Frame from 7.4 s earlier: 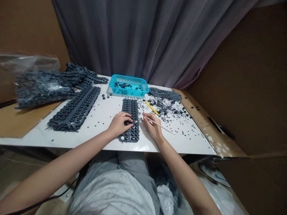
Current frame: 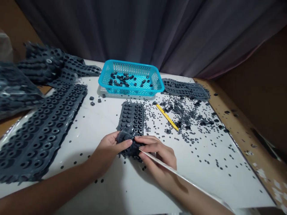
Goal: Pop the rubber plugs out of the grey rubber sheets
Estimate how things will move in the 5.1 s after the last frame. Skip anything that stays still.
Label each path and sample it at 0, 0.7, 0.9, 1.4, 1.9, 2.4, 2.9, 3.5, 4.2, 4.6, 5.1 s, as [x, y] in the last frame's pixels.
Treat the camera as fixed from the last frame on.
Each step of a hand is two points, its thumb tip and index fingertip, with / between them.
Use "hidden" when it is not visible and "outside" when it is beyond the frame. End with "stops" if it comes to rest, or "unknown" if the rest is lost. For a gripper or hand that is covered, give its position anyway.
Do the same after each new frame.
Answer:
thin white stick: [184, 178] [180, 184] [177, 189] [174, 190] [181, 188] [180, 187] [180, 187] [179, 187] [174, 191] [173, 193] [180, 168]
left hand: [132, 139]/[133, 135] [131, 141]/[127, 137] [131, 141]/[128, 136] [131, 143]/[127, 139] [131, 141]/[129, 135] [132, 142]/[131, 136] [133, 142]/[131, 135] [132, 142]/[130, 134] [132, 142]/[129, 134] [131, 142]/[129, 135] [132, 145]/[134, 136]
right hand: [141, 153]/[141, 153] [141, 153]/[139, 153] [142, 154]/[139, 155] [141, 154]/[139, 154] [142, 155]/[141, 155] [142, 155]/[140, 155] [142, 156]/[140, 155] [141, 155]/[140, 155] [140, 156]/[137, 156] [140, 155]/[137, 156] [145, 147]/[144, 146]

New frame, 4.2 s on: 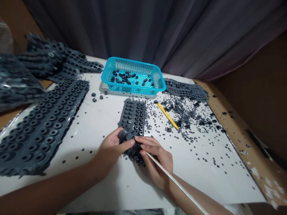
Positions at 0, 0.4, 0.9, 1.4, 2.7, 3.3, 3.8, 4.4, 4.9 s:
thin white stick: [178, 184] [176, 186] [183, 164] [178, 154] [183, 185] [176, 189] [187, 174] [188, 154] [186, 177]
left hand: [134, 138]/[132, 131] [134, 139]/[131, 131] [135, 141]/[137, 133] [132, 141]/[134, 134] [136, 142]/[135, 131] [135, 143]/[134, 132] [136, 143]/[135, 129] [136, 144]/[139, 133] [136, 142]/[138, 135]
right hand: [143, 151]/[141, 151] [143, 151]/[141, 152] [148, 144]/[147, 143] [148, 144]/[147, 144] [145, 156]/[144, 155] [144, 155]/[141, 155] [151, 144]/[149, 143] [154, 141]/[154, 142] [146, 153]/[145, 153]

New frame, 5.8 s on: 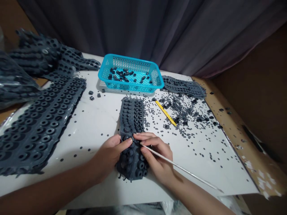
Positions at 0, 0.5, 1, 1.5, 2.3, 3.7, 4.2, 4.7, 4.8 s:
grey rubber sheet with plugs: [132, 131] [132, 131] [132, 132] [132, 132] [132, 132] [131, 133] [132, 136] [130, 139] [130, 139]
thin white stick: [182, 168] [179, 172] [182, 175] [180, 174] [179, 176] [179, 182] [185, 159] [163, 163] [161, 170]
left hand: [134, 137]/[137, 135] [136, 137]/[137, 136] [135, 138]/[137, 137] [134, 138]/[137, 136] [133, 138]/[135, 139] [135, 138]/[135, 136] [136, 155]/[133, 142] [116, 193]/[122, 170] [117, 209]/[128, 199]
right hand: [143, 147]/[142, 147] [142, 147]/[141, 147] [146, 149]/[144, 147] [144, 148]/[142, 148] [143, 148]/[141, 148] [142, 145]/[139, 144] [152, 136]/[151, 134] [134, 155]/[132, 156] [133, 159]/[130, 159]

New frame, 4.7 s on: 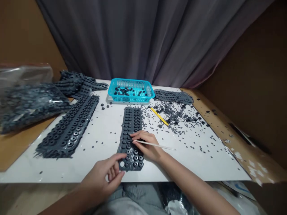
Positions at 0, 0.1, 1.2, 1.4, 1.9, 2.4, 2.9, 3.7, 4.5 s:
thin white stick: [155, 145] [154, 151] [151, 140] [152, 139] [149, 141] [154, 130] [150, 134] [151, 129] [152, 122]
left hand: [123, 171]/[127, 156] [124, 180]/[132, 174] [123, 178]/[136, 172] [123, 179]/[135, 172] [124, 179]/[135, 173] [124, 179]/[134, 173] [124, 178]/[133, 175] stops
right hand: [134, 141]/[133, 142] [134, 144]/[132, 144] [132, 141]/[133, 140] [133, 140]/[133, 139] [132, 137]/[130, 137] [137, 126]/[135, 125] [132, 133]/[131, 132] [134, 127]/[133, 127] [137, 117]/[136, 117]

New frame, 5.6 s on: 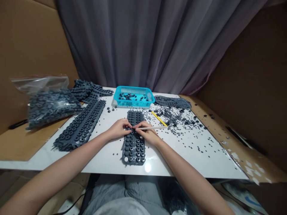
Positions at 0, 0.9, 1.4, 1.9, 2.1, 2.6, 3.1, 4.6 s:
left hand: [130, 131]/[132, 130] [131, 129]/[131, 130] [131, 130]/[131, 130] [131, 130]/[131, 130] [131, 129]/[132, 130] [131, 131]/[132, 121] [131, 131]/[133, 121] [131, 131]/[133, 131]
right hand: [136, 130]/[136, 130] [135, 130]/[133, 130] [135, 130]/[133, 130] [134, 131]/[135, 131] [135, 130]/[133, 130] [139, 126]/[138, 126] [138, 127]/[137, 126] [139, 125]/[139, 125]

